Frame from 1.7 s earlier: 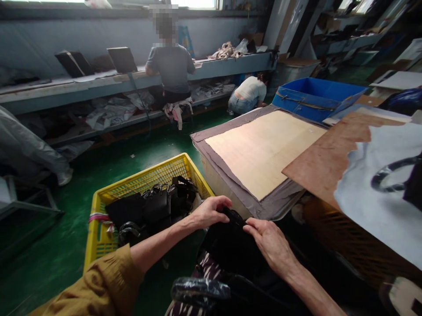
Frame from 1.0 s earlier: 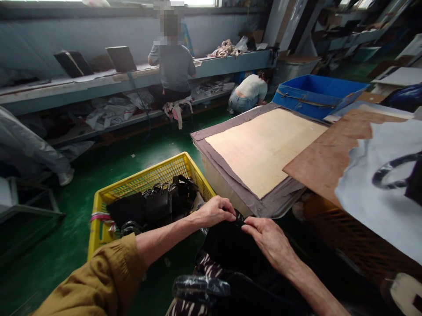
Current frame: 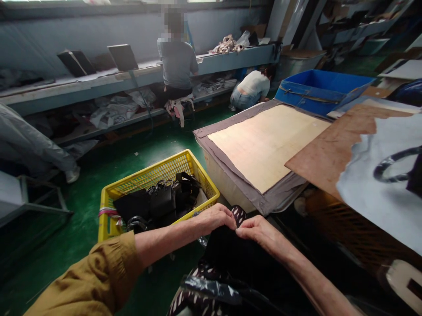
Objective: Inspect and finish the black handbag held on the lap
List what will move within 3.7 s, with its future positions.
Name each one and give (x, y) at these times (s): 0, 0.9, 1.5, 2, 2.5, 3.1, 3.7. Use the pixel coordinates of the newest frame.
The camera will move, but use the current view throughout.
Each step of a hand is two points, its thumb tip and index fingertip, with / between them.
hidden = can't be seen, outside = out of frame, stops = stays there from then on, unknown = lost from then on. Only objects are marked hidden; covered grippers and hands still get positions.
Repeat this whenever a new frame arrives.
black handbag: (237, 268) (241, 272) (247, 266) (240, 238) (238, 239) (262, 252) (247, 256)
left hand: (235, 228)/(236, 229) (234, 227)/(234, 229) (252, 237)/(248, 226) (243, 211)/(239, 215) (246, 219)/(242, 216) (251, 204)/(243, 200) (229, 217)/(222, 222)
right hand: (239, 234)/(253, 239) (246, 233)/(257, 247) (267, 235)/(272, 250) (283, 230)/(277, 232) (280, 214)/(277, 223) (282, 212)/(272, 217) (269, 226)/(269, 232)

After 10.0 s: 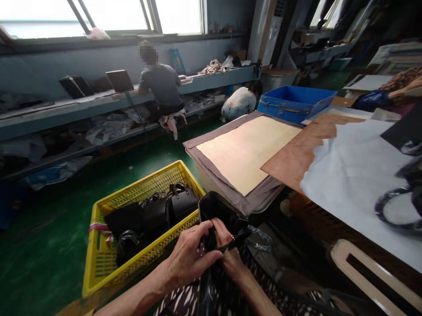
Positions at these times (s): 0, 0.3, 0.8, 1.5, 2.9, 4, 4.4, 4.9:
black handbag: (226, 250) (225, 245) (234, 248) (219, 246) (223, 247) (222, 244) (224, 243) (227, 245)
left hand: (219, 254)/(215, 226) (219, 250)/(214, 224) (233, 281)/(228, 248) (200, 220)/(202, 215) (214, 218)/(209, 222) (213, 213)/(212, 218) (213, 211)/(211, 215) (215, 211)/(213, 215)

